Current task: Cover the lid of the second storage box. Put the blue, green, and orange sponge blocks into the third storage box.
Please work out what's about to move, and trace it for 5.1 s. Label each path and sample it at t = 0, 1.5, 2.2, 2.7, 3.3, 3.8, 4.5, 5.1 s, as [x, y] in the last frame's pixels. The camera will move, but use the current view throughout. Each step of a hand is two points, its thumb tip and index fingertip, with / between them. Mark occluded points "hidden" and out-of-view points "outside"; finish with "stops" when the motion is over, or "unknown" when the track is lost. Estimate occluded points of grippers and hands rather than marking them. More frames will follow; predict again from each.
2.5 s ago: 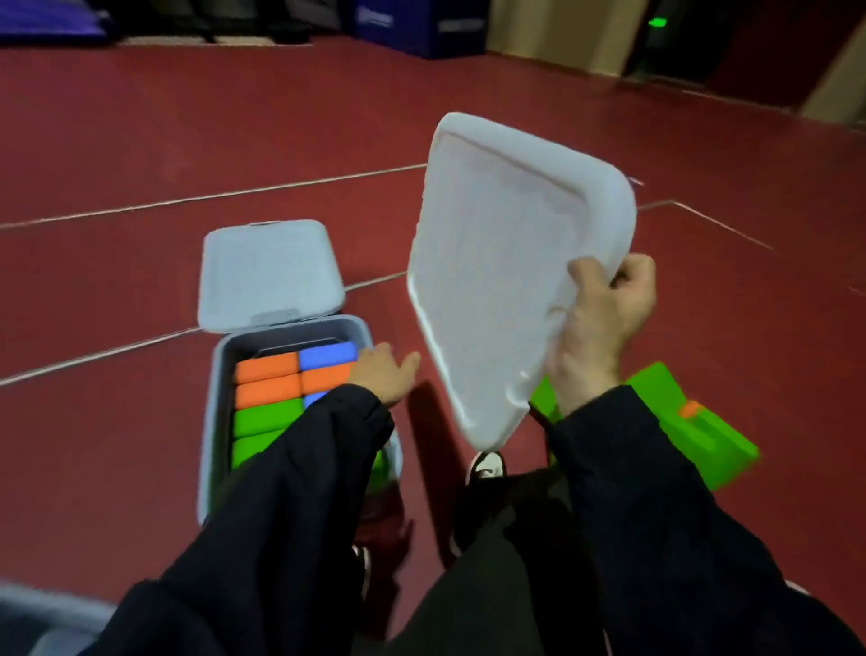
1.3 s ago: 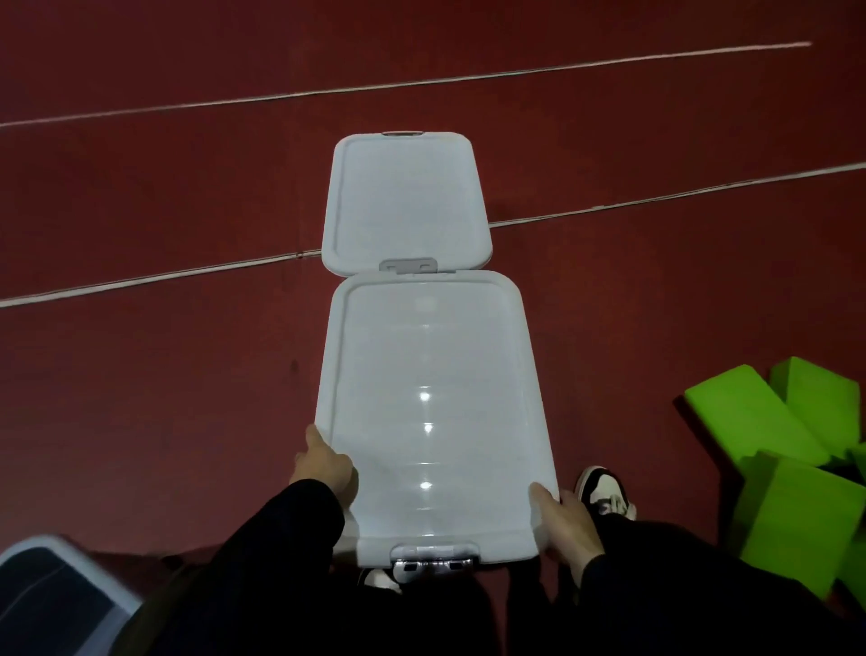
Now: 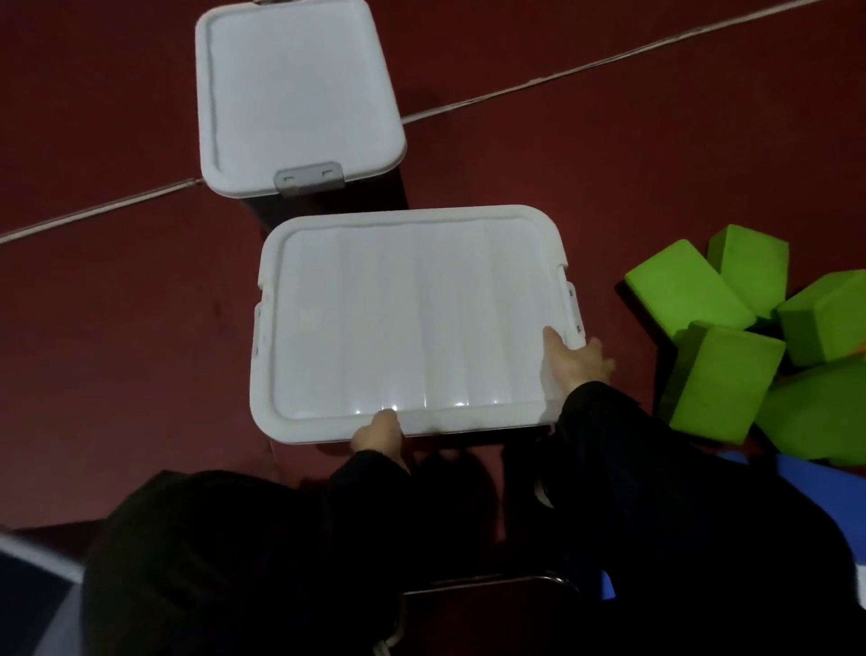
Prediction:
white plastic box lid: [417, 325] [428, 327] [446, 334] [497, 255] [510, 200] [502, 102] stops
grey storage box: hidden hidden hidden hidden [465, 319] [472, 213] stops
left hand: [404, 414]/[403, 423] [270, 344]/[259, 350] [320, 386]/[323, 433] [502, 356]/[508, 378] [447, 302]/[409, 279] [441, 233]/[421, 216] [273, 261]/[287, 252] outside
right hand: [548, 330]/[586, 345] [566, 326]/[575, 329] [543, 398]/[533, 391] [506, 355]/[494, 372] [510, 269]/[511, 281] [482, 184]/[486, 201] [300, 252]/[289, 263] outside

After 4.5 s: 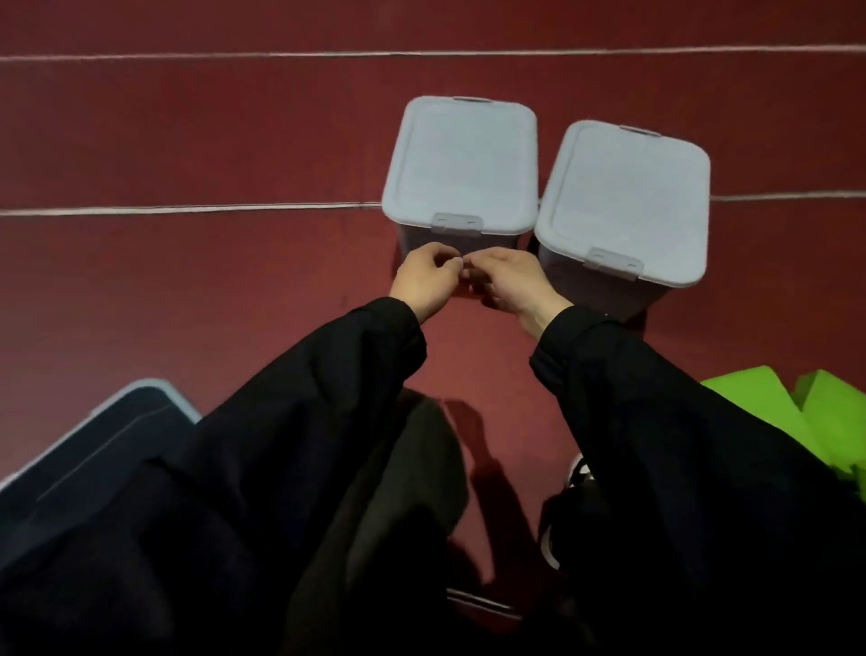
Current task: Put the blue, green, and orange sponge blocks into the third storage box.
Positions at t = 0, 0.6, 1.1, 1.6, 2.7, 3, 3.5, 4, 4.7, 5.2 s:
grey storage box: [95, 453] [95, 453] [181, 536] [225, 375] [541, 385] [563, 390] [574, 388] stops
blue sponge block: outside outside outside outside outside outside outside outside [654, 653] outside
blue sponge block: [778, 623] [778, 623] [778, 623] [778, 623] [778, 623] [778, 623] [778, 623] [778, 623] outside outside
left hand: [459, 262]/[463, 261] [106, 434]/[119, 429] outside [67, 494]/[61, 495] [454, 363]/[441, 362] [489, 375]/[476, 372] [782, 438]/[779, 435] outside [707, 612]/[713, 586] [693, 639]/[688, 608]
right hand: [473, 262]/[461, 268] [131, 432]/[137, 440] [221, 539]/[240, 496] [296, 382]/[329, 344] [689, 420]/[685, 427] [686, 443]/[689, 445] [825, 448]/[812, 450] outside outside outside

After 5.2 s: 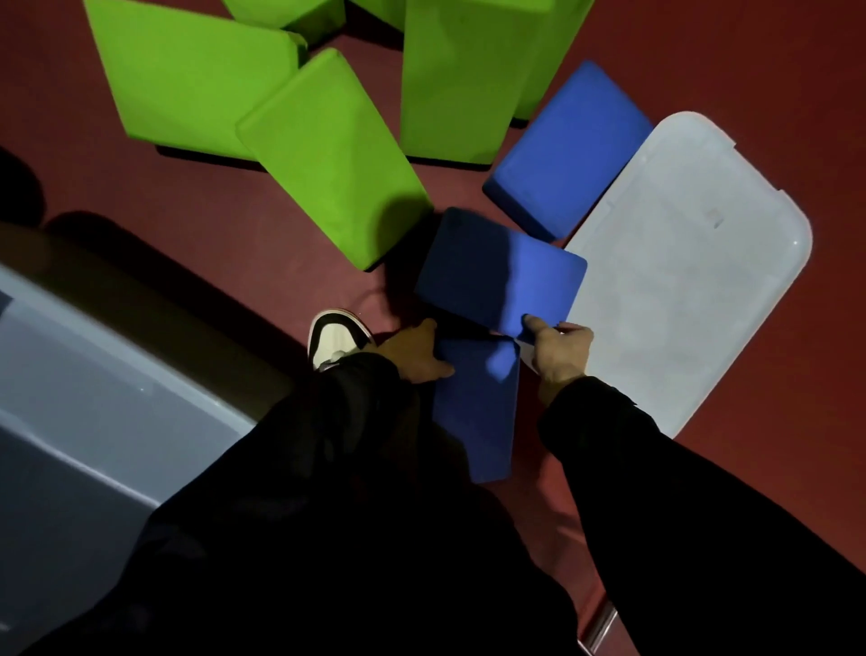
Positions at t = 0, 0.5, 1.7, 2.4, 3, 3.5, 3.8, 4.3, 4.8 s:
blue sponge block: [476, 403] [461, 381] outside outside [84, 642] [96, 595] [123, 573] [129, 556] [76, 626]
blue sponge block: [501, 275] [487, 257] outside [76, 478] [138, 493] [180, 469] [198, 484] [202, 468] [206, 460]
left hand: [449, 369]/[429, 334] [450, 361]/[423, 311] outside outside [75, 655]/[40, 617] [142, 605]/[36, 545] [143, 601]/[103, 556] [163, 563]/[127, 501] [178, 534]/[146, 479]
right hand: [528, 323]/[555, 330] [503, 305]/[521, 317] unknown

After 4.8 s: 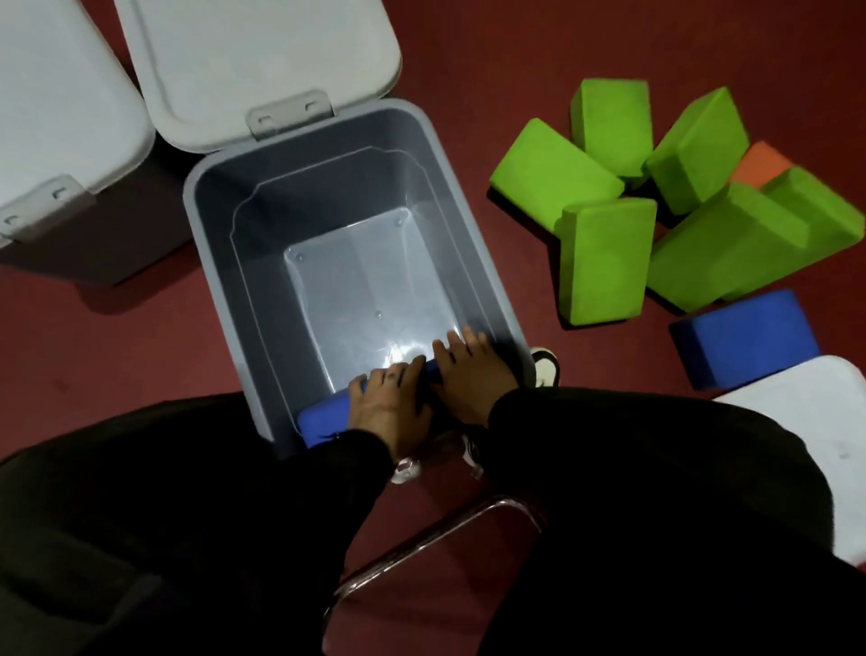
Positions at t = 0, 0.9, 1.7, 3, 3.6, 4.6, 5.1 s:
blue sponge block: [338, 417] hidden hidden [372, 418] stops
blue sponge block: [440, 375] [459, 379] stops
green sponge block: [606, 260] [606, 260] [614, 273] [376, 351] [360, 360] [355, 335] [372, 349]
green sponge block: [723, 248] [723, 248] [698, 263] [427, 234] [440, 289] [440, 322] [438, 323]
left hand: [427, 402]/[419, 360] [638, 277]/[622, 249] [602, 269]/[574, 239] [360, 408]/[341, 341] [353, 407]/[316, 355] [368, 377]/[350, 307] [386, 377]/[354, 347]
right hand: [435, 378]/[442, 343] [704, 326]/[707, 312] [728, 293]/[757, 265] [479, 278]/[485, 177] [501, 308]/[458, 243] [441, 348]/[447, 312] [425, 338]/[435, 296]

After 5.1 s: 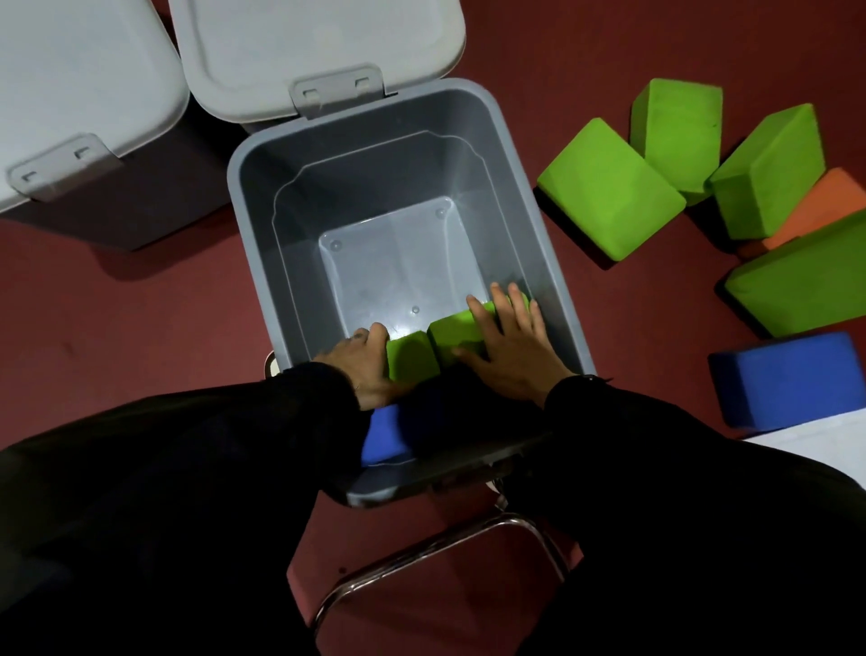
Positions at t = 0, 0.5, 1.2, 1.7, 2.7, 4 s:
blue sponge block: [789, 381] [789, 381] [789, 381] [789, 381] [789, 381] [712, 271]
green sponge block: [471, 333] [470, 332] [488, 327] [501, 323] stops
green sponge block: [805, 280] [805, 280] [805, 280] [805, 280] [660, 344] [642, 319]
left hand: [413, 389]/[381, 352] [420, 390]/[390, 325] [696, 305]/[689, 275] [740, 382]/[743, 355] [737, 359]/[746, 310] [659, 357]/[654, 290]
right hand: [460, 352]/[472, 305] [458, 352]/[475, 314] [762, 298]/[751, 288] [836, 377]/[861, 364] [739, 359]/[795, 312] [737, 324]/[789, 297]

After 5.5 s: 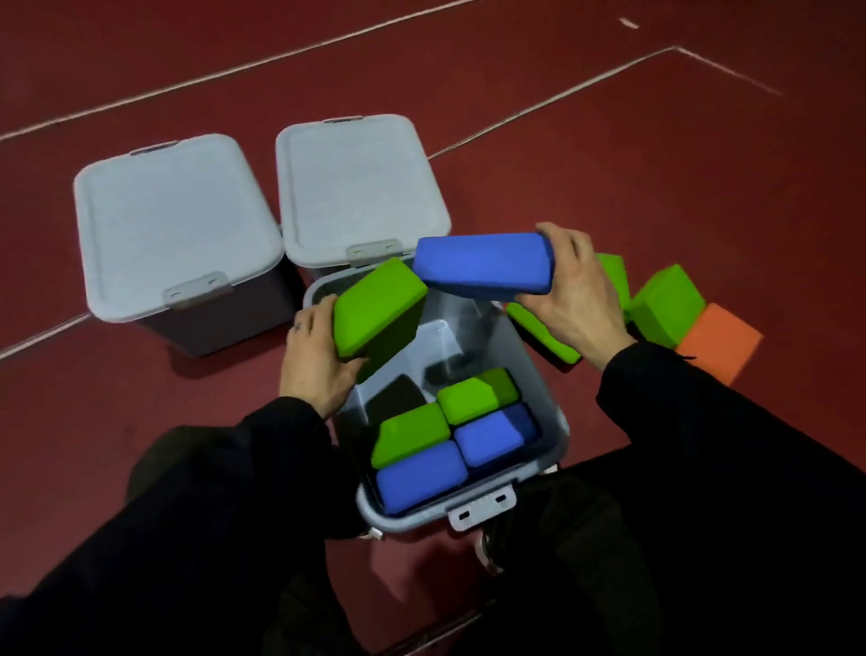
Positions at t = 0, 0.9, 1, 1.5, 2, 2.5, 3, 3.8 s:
blue sponge block: [484, 265] [458, 336] [458, 346] [464, 366] [495, 353] stops
green sponge block: [379, 314] [387, 377] [388, 377] [389, 370] [378, 367] hidden hidden hidden
green sponge block: [544, 333] [544, 333] [544, 333] [544, 333] [544, 333] [544, 333] [556, 317] [574, 311]
left hand: [365, 366]/[334, 298] [367, 397]/[363, 384] [363, 400]/[361, 390] [404, 406]/[389, 371] [494, 329]/[493, 312] [567, 317]/[560, 307] [542, 298]/[528, 288] [582, 304]/[556, 275]
right hand: [519, 298]/[539, 230] [467, 354]/[436, 308] [463, 365]/[433, 320] [418, 400]/[432, 362] [521, 307]/[518, 299] [629, 326]/[629, 321] [630, 317]/[660, 296] [640, 333]/[662, 315]

